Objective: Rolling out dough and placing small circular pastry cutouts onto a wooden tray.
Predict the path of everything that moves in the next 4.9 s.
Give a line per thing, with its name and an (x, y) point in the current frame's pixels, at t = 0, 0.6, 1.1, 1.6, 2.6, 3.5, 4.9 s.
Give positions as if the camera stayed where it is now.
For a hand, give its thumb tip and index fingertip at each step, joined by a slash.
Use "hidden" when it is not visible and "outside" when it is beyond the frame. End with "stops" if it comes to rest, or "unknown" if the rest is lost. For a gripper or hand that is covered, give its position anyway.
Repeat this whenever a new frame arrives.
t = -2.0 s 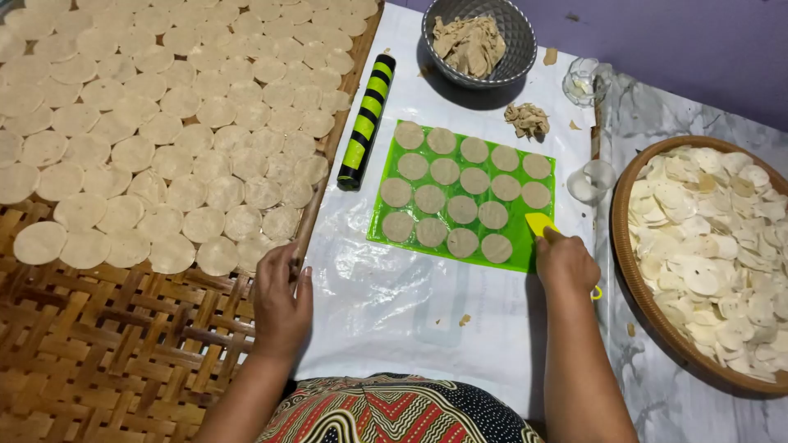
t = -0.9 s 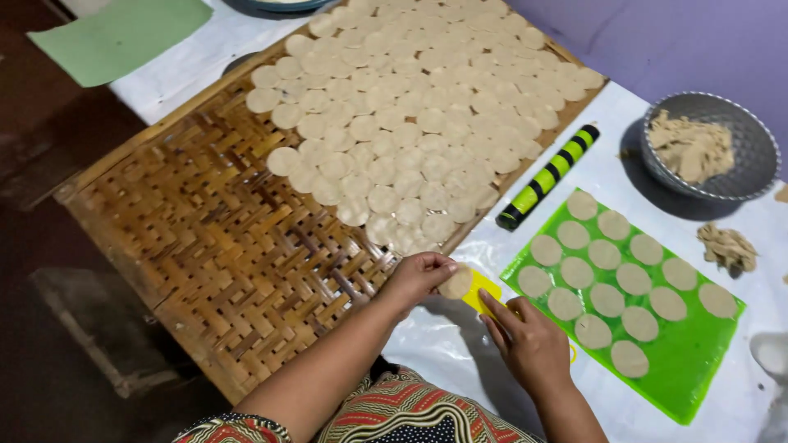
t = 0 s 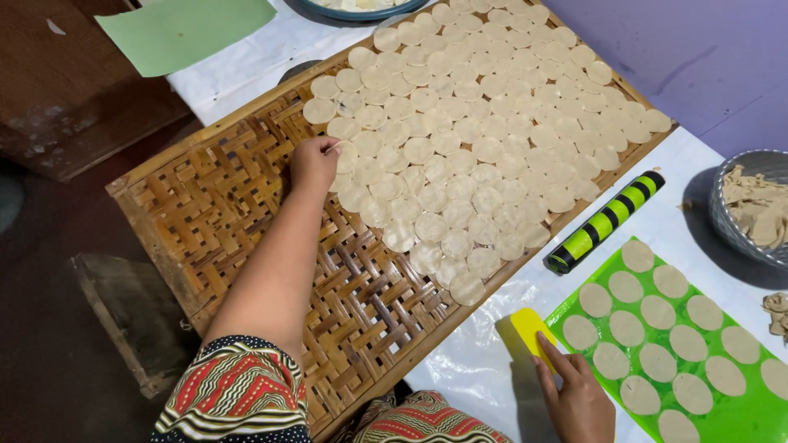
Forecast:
yellow plastic spatula: (532, 330) (663, 366) (748, 404) (775, 391) (519, 309) (528, 310) (700, 373)
round dough cutout: (776, 377) (776, 377) (776, 377) (783, 372) (339, 165) (304, 128) (304, 128)
round dough cutout: (725, 375) (725, 375) (725, 375) (725, 375) (725, 375) (725, 375) (695, 347)
left hand: (336, 152)/(339, 148) (338, 170)/(322, 141) (463, 281)/(461, 246) (489, 309)/(493, 281) (334, 167)/(336, 167) (294, 124)/(265, 97) (503, 314)/(501, 297)
right hand: (536, 366)/(541, 341) (651, 392)/(666, 383) (741, 415)/(749, 413) (754, 404)/(771, 398) (525, 341)/(526, 318) (534, 345)/(536, 320) (682, 397)/(705, 380)

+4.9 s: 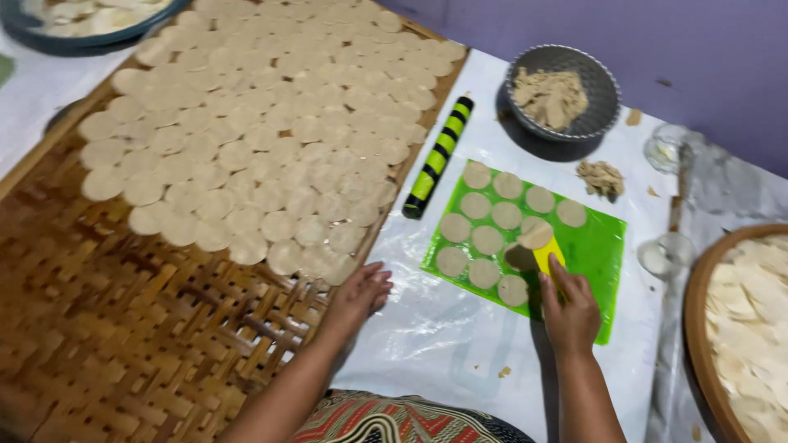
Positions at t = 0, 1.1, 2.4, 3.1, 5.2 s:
yellow plastic spatula: (548, 253) (419, 262) (574, 258) (580, 228) hidden
round dough cutout: (536, 234) (84, 164) hidden (55, 172) (55, 172)
round dough cutout: (571, 213) (571, 213) (571, 213) (570, 213) (76, 128)
left hand: (378, 279)/(377, 263) (56, 165)/(59, 158) (288, 254)/(275, 228) (307, 273)/(287, 251) (48, 125)/(48, 121)
right hand: (544, 279)/(552, 257) (434, 292)/(429, 267) (569, 275)/(581, 269) (574, 245)/(582, 232) unknown

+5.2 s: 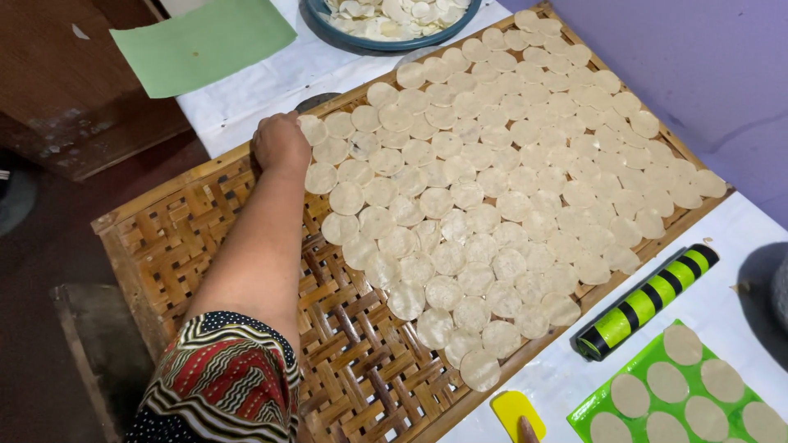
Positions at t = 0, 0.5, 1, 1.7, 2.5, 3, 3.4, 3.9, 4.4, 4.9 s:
yellow plastic spatula: hidden (588, 432) outside outside outside outside outside outside outside outside
round dough cutout: (309, 129) (295, 140) stops
round dough cutout: (763, 422) (763, 422) (763, 422) (756, 428) (502, 439) (437, 390) (439, 398) (446, 387) (441, 385) (439, 388)
left hand: (293, 122)/(293, 116) (407, 254)/(403, 215) (478, 418)/(482, 369) outside/(502, 417) (493, 442)/(494, 431) (433, 391)/(433, 380) (445, 403)/(448, 393) (437, 386)/(438, 378) (434, 384)/(433, 380) (430, 388)/(428, 367)

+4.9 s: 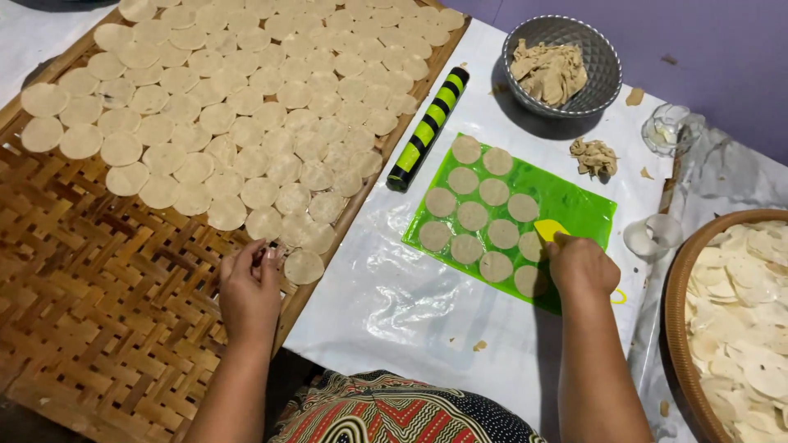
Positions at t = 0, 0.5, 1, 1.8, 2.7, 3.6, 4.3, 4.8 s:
yellow plastic spatula: (550, 231) (538, 226) (493, 224) (394, 282) (514, 188) (424, 217) (381, 265) (426, 237)
round dough cutout: (522, 207) (522, 207) (471, 214) (266, 257) stops
round dough cutout: (497, 161) (497, 161) (497, 161) (497, 161) (497, 161) (398, 210) (234, 252) (228, 244)
left hand: (274, 259)/(266, 244) (304, 264)/(303, 248) (360, 264)/(375, 257) (250, 258)/(253, 247) (261, 261)/(251, 243) (323, 242)/(358, 248) (223, 256)/(228, 245) (205, 240)/(202, 225)
right hand: (551, 247)/(556, 238) (542, 240)/(544, 235) (493, 249)/(496, 228) (407, 305)/(406, 285) (518, 197)/(520, 195) (431, 242)/(428, 218) (392, 289)/(392, 268) (434, 262)/(436, 242)

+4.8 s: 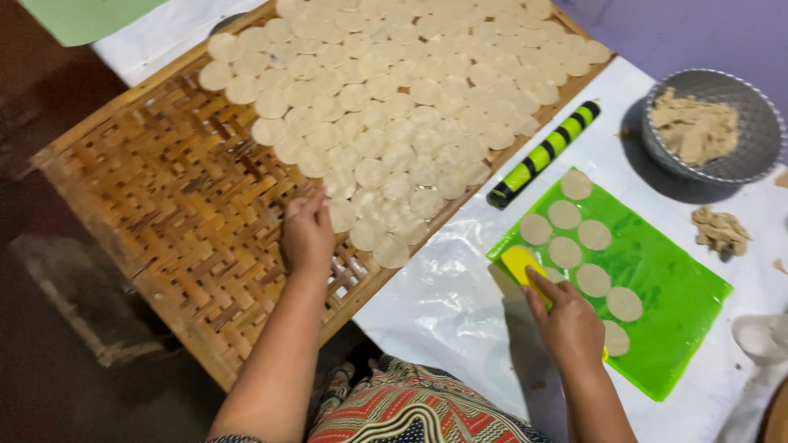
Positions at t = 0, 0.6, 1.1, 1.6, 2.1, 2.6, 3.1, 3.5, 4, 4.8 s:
yellow plastic spatula: (523, 266) (594, 216) (587, 204) (455, 268) (468, 268) (490, 278) (609, 276) (615, 261) (507, 278) (471, 284)
round dough cutout: (576, 185) (576, 185) (572, 188) (417, 255) (321, 207) (313, 193) (318, 199) stops
round dough cutout: (595, 235) (595, 235) (595, 235) (595, 235) (595, 235) (595, 235) (595, 235) (595, 235) (481, 269) (314, 203)
left hand: (325, 206)/(325, 193) (350, 220)/(341, 194) (409, 239)/(410, 217) (411, 252)/(412, 246) (310, 203)/(313, 196) (301, 183)/(298, 180) (306, 189)/(301, 176) (358, 212)/(359, 199) (442, 252)/(462, 272) (305, 201)/(311, 201)
right hand: (525, 292)/(531, 273) (595, 228)/(595, 225) (580, 227)/(590, 207) (462, 291)/(464, 272) (475, 294)/(479, 273) (494, 303)/(497, 283) (608, 292)/(612, 285) (608, 275)/(614, 267) (513, 304)/(512, 280) (476, 310)/(481, 290)

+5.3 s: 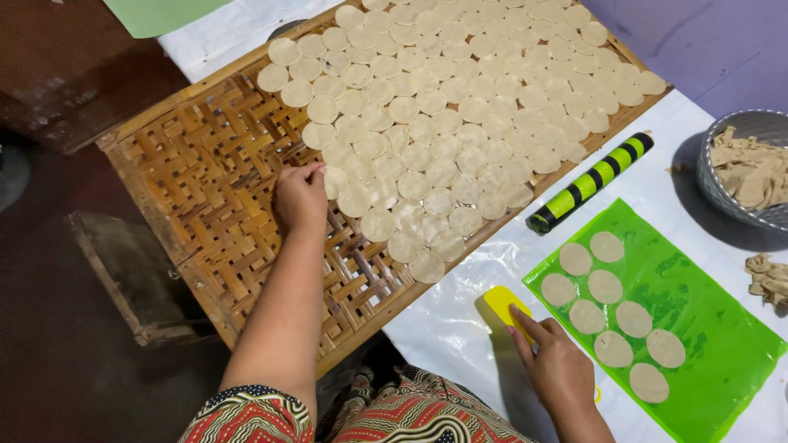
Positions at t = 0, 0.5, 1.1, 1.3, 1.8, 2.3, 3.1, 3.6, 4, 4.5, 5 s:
yellow plastic spatula: (507, 305) (661, 336) (680, 395) (676, 393) (648, 355) (504, 338) (513, 331) (545, 328) (609, 322) (672, 369) (649, 361)
round dough cutout: (666, 348) (666, 348) (666, 348) (666, 348) (621, 330) (471, 324) (397, 275) (399, 277) (399, 277) (399, 277) hidden
left hand: (320, 173)/(325, 174) (308, 183)/(311, 170) (422, 258)/(431, 244) (433, 270)/(443, 256) (496, 295)/(505, 295) (472, 310)/(476, 306) (383, 279)/(385, 242) (382, 273)/(370, 233) (413, 287)/(402, 245) (425, 298)/(418, 258) (433, 303)/(428, 264)
right hand: (513, 333)/(516, 314) (655, 360)/(663, 350) (684, 417)/(686, 409) (681, 415)/(684, 406) (643, 386)/(651, 361) (509, 364)/(509, 343) (519, 361)/(521, 339) (549, 359)/(553, 337) (613, 342)/(616, 332) (678, 391)/(679, 383) (655, 383)/(654, 374)

